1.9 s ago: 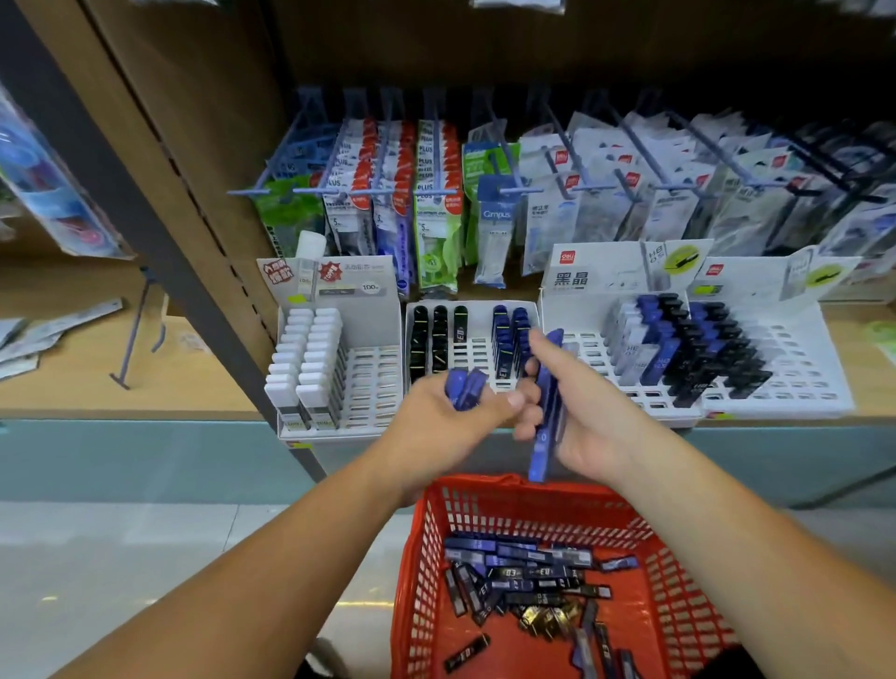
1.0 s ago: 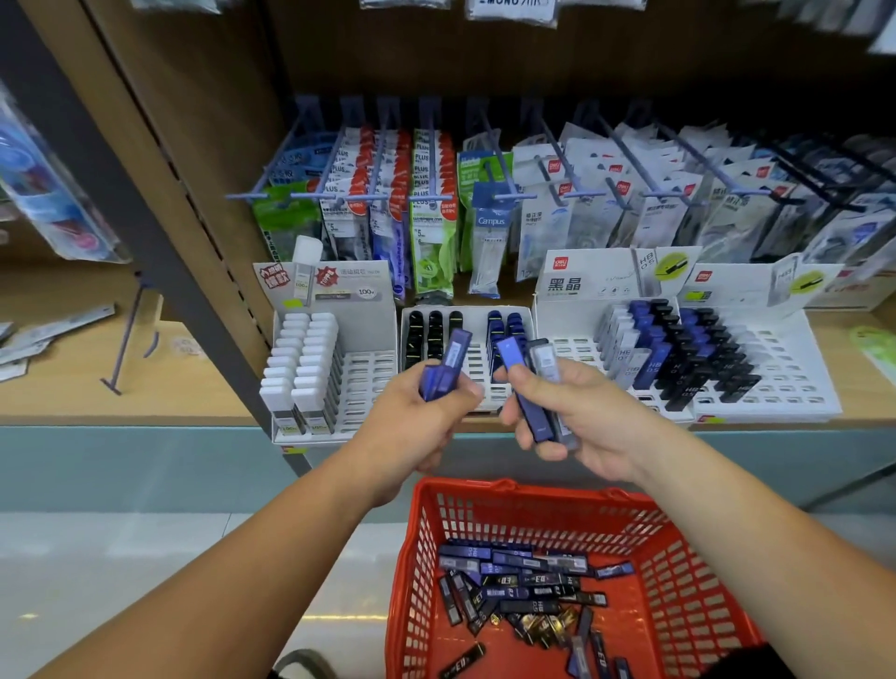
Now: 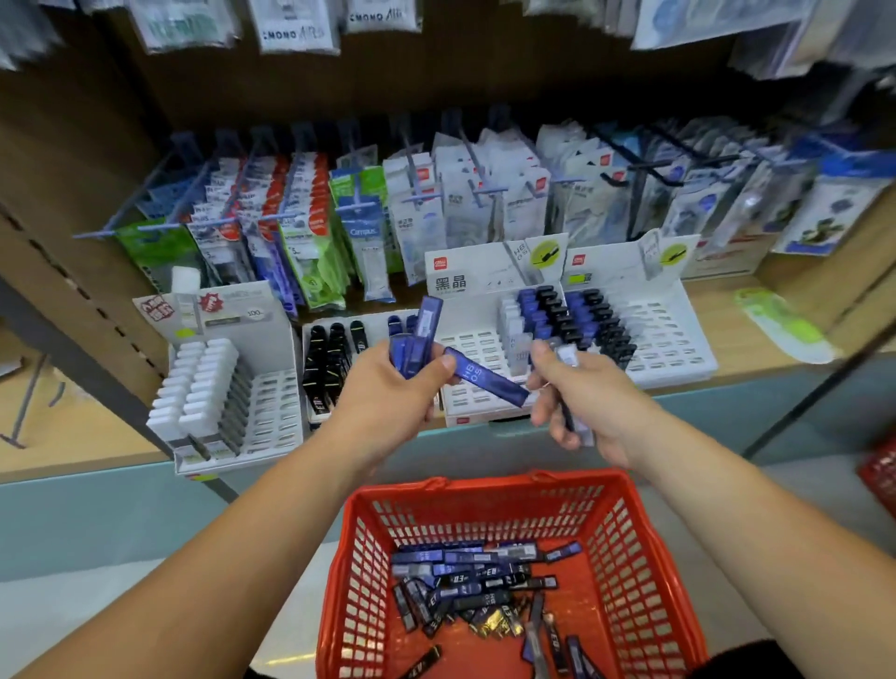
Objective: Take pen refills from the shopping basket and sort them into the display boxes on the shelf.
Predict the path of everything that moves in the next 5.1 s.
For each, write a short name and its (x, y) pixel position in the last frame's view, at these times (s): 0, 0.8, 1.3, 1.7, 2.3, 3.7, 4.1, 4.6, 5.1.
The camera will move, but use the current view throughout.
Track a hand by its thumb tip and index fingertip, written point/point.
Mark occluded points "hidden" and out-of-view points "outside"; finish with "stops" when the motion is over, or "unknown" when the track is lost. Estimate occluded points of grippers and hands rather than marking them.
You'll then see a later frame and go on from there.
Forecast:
bunch of blue refill cases: (414, 342) (535, 312) (549, 326) (506, 325) (532, 329) (512, 377) (444, 321) (449, 326) (451, 332)
blue refill case: (486, 378) (548, 348) (570, 331) (557, 343) (554, 368) hidden hidden hidden hidden
blue HB refill case: hidden hidden hidden hidden hidden (533, 377) (503, 357) (486, 341) (514, 334)
black HB refill case: (508, 376) (622, 368) (631, 342) (609, 340) (616, 376) (580, 324) (554, 305) (525, 320) (535, 321)
clear refill case: (574, 392) (646, 373) (665, 351) (629, 341) (652, 383) (612, 336) (577, 320) (541, 334) (556, 339)
left hand: (445, 355)/(445, 364) (529, 331)/(517, 338) (557, 353)/(544, 355) (538, 356)/(539, 331) (544, 350)/(526, 352) (546, 380)/(565, 377) (470, 324)/(482, 334) (484, 338)/(484, 337) (443, 295)/(469, 319)
right hand: (531, 341)/(529, 382) (617, 360)/(615, 359) (612, 342)/(617, 338) (589, 348)/(592, 367) (617, 370)/(619, 369) (554, 342)/(557, 343) (529, 323)/(541, 335) (504, 331)/(492, 349) (521, 342)/(513, 347)

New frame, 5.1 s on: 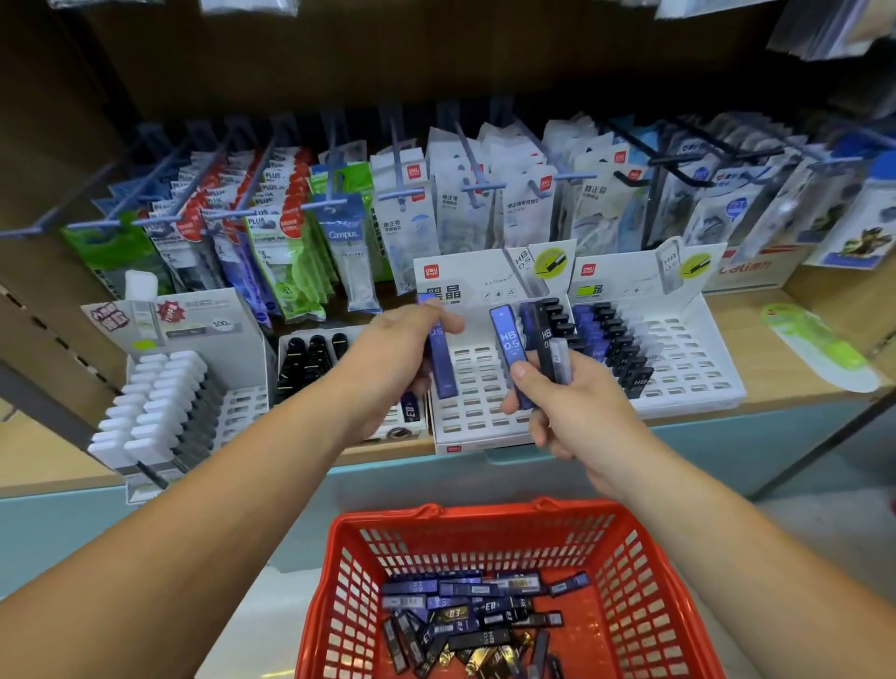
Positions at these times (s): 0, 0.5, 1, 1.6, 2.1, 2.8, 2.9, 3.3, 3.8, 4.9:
bunch of blue refill cases: (440, 350) (473, 329) (478, 328) (479, 330) hidden hidden hidden hidden hidden hidden
blue HB refill case: (511, 354) (519, 349) (529, 351) (532, 350) (478, 332) stops
black HB refill case: (536, 340) (552, 337) (562, 336) (564, 336) (556, 341) (540, 355) (542, 350) (521, 346) (450, 326) (455, 331)
clear refill case: (560, 361) (573, 357) (583, 356) (585, 356) (576, 361) (590, 366) (593, 364) (565, 390) (576, 352) (525, 362)
left hand: (431, 308)/(461, 335) (469, 320)/(475, 314) (472, 312)/(478, 309) (472, 312)/(475, 314) (473, 293)/(470, 289) (477, 319)/(487, 317) (475, 324)/(485, 322) (503, 314)/(499, 306) (443, 309)/(450, 297) (439, 311)/(448, 311)
right hand: (519, 364)/(510, 370) (533, 361)/(528, 357) (544, 358)/(538, 355) (545, 360)/(541, 358) (540, 363)/(540, 372) (554, 368)/(551, 370) (556, 365)/(552, 368) (552, 325)/(534, 357) (563, 306)/(544, 316) (564, 330)/(562, 325)

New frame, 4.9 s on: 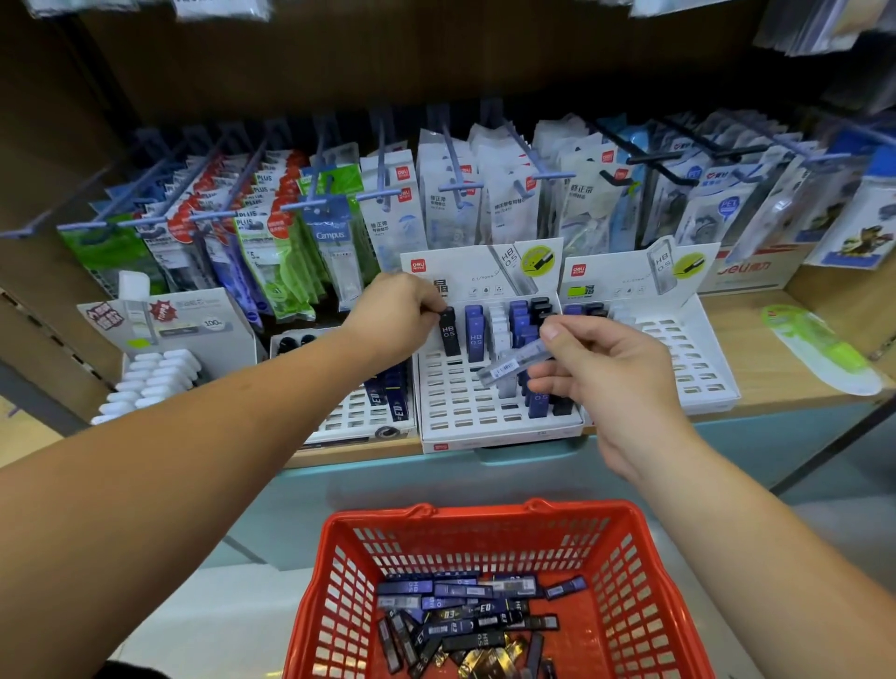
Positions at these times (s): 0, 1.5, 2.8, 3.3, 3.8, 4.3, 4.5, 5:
black E3 refill case: hidden outside hidden hidden outside (430, 669) outside (437, 661)
left hand: (428, 311)/(437, 311) (461, 419)/(467, 406) outside outside outside (439, 678)/(431, 677) outside (446, 676)/(441, 671)
right hand: (547, 330)/(544, 324) (520, 358)/(510, 348) outside outside outside/(557, 669) (535, 671)/(577, 639) outside outside

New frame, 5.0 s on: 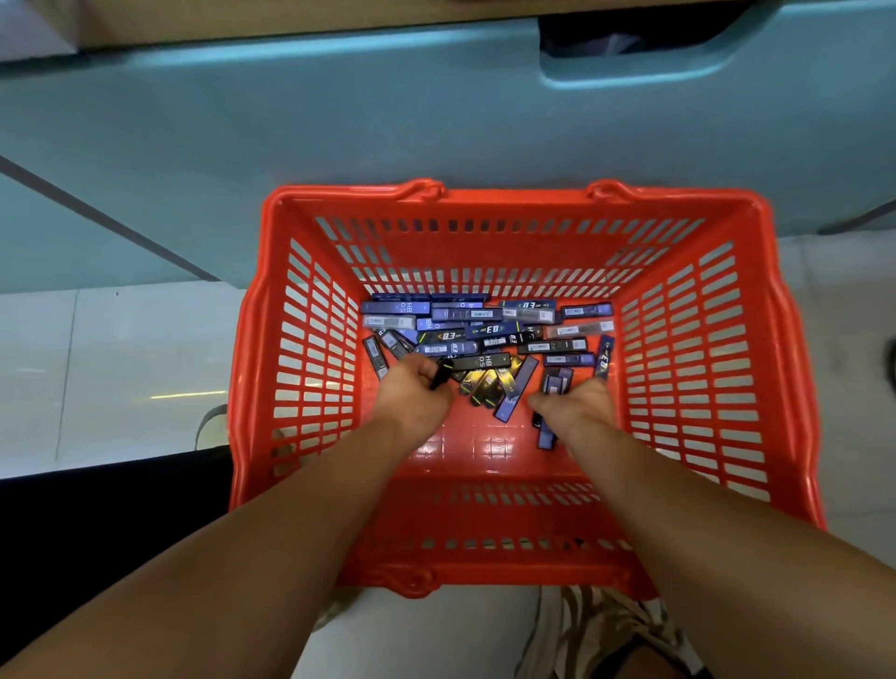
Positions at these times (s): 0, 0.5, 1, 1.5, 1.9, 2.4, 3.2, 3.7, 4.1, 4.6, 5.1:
bunch of blue and black refill cases: hidden hidden hidden (522, 391) (515, 400) (534, 382) (545, 357) (545, 325) (629, 113) hidden outside
black E3 refill case: (440, 375) (425, 361) (414, 362) (412, 357) (415, 355) (439, 352) (476, 348) (446, 310) (383, 129) hidden hidden
left hand: (448, 388)/(443, 385) (428, 372)/(424, 358) (391, 387)/(394, 295) (413, 382)/(407, 333) (447, 381)/(415, 334) (469, 384)/(435, 330) (471, 368)/(446, 342) (457, 352)/(454, 347) (475, 216)/(401, 250) unknown
right hand: (525, 398)/(562, 395) (560, 397)/(575, 382) (516, 446)/(508, 386) (517, 382)/(546, 363) (519, 438)/(499, 370) (505, 387)/(534, 359) (524, 343)/(528, 354) (490, 330)/(505, 329) (469, 68)/(496, 123) unknown

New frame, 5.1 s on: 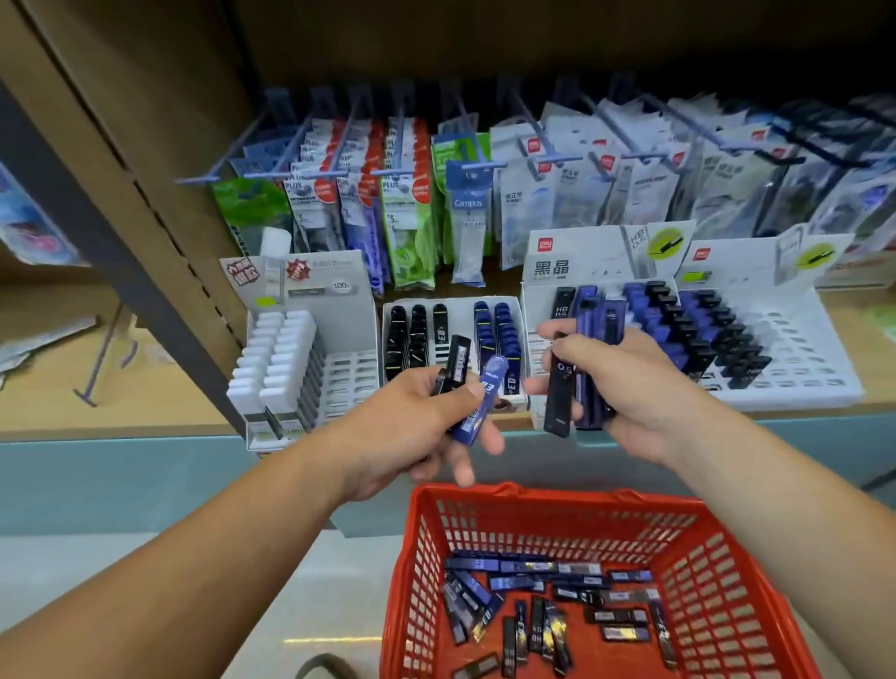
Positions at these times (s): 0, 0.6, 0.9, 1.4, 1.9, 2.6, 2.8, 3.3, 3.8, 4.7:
bunch of blue and black refill cases: (585, 361) (558, 367) (561, 359) (555, 333) (516, 338) (500, 341) (519, 329) (556, 342) (545, 354) (526, 358)
blue E3 refill case: (479, 400) (479, 375) (488, 372) (511, 361) (507, 372) stops
black E3 refill case: (456, 365) (441, 350) (448, 348) (408, 358) (411, 351) (415, 354) (407, 334) (441, 328) stops
black E3 refill case: (440, 382) (420, 368) (430, 367) (400, 354) (382, 371) (353, 346) (361, 330) (411, 303) (422, 298) (421, 329)
left hand: (482, 381)/(484, 400) (461, 371)/(465, 377) (467, 359)/(476, 383) (431, 366)/(426, 374) (424, 382)/(422, 384) (394, 355)/(394, 347) (383, 328)/(397, 317) (427, 309)/(430, 303) (435, 305)/(437, 304) (419, 274)/(443, 304)
right hand: (552, 348)/(542, 334) (500, 347)/(500, 337) (506, 333)/(520, 344) (514, 327)/(523, 324) (488, 353)/(494, 345) (484, 355)/(494, 352) (491, 340)/(495, 337) (512, 309)/(514, 317) (501, 324)/(503, 332) (484, 330)/(491, 320)

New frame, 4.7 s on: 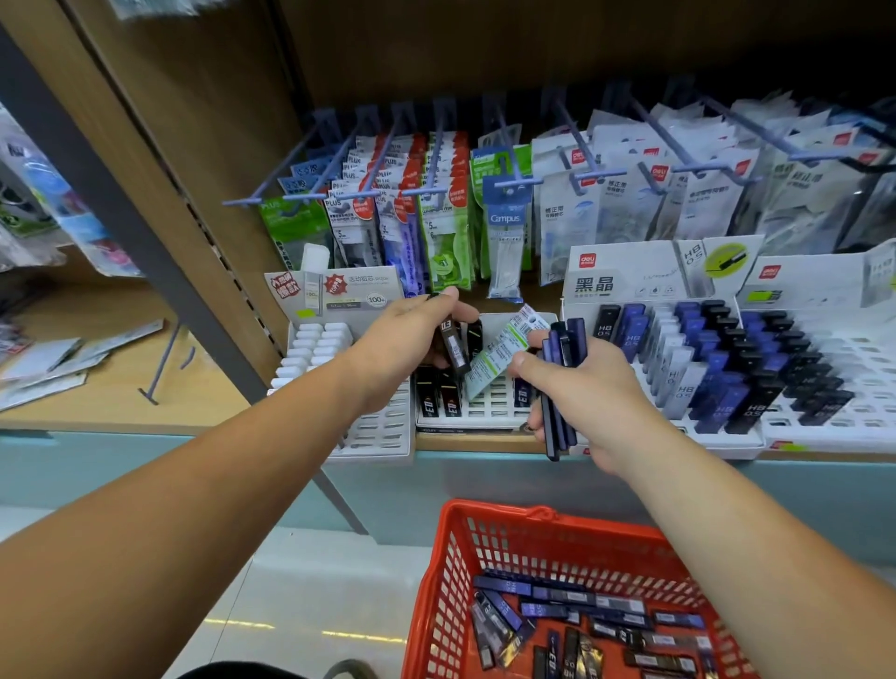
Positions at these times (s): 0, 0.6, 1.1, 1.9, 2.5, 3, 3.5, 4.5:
bunch of blue and black refill cases: (561, 381) (607, 381) (622, 363) (554, 335) (550, 341) (544, 345) (541, 348) (550, 354)
black E3 refill case: (454, 346) (539, 319) (561, 296) (491, 256) (483, 267) (476, 275) (473, 279) (483, 289)
green PLUS refill packet: (503, 351) (503, 351) (500, 324) (443, 245) (454, 239) (452, 233) (457, 236) (444, 240)
left hand: (453, 290)/(477, 321) (501, 300)/(503, 317) (490, 311)/(474, 337) (429, 206)/(419, 211) (423, 210)/(433, 200) (430, 204)/(428, 196) (421, 211)/(425, 200) (432, 233)/(434, 259)
right hand: (517, 350)/(526, 340) (563, 344)/(568, 343) (583, 329)/(590, 326) (513, 295)/(523, 290) (509, 302)/(516, 299) (502, 307)/(512, 301) (499, 311)/(509, 305) (509, 320)/(520, 318)

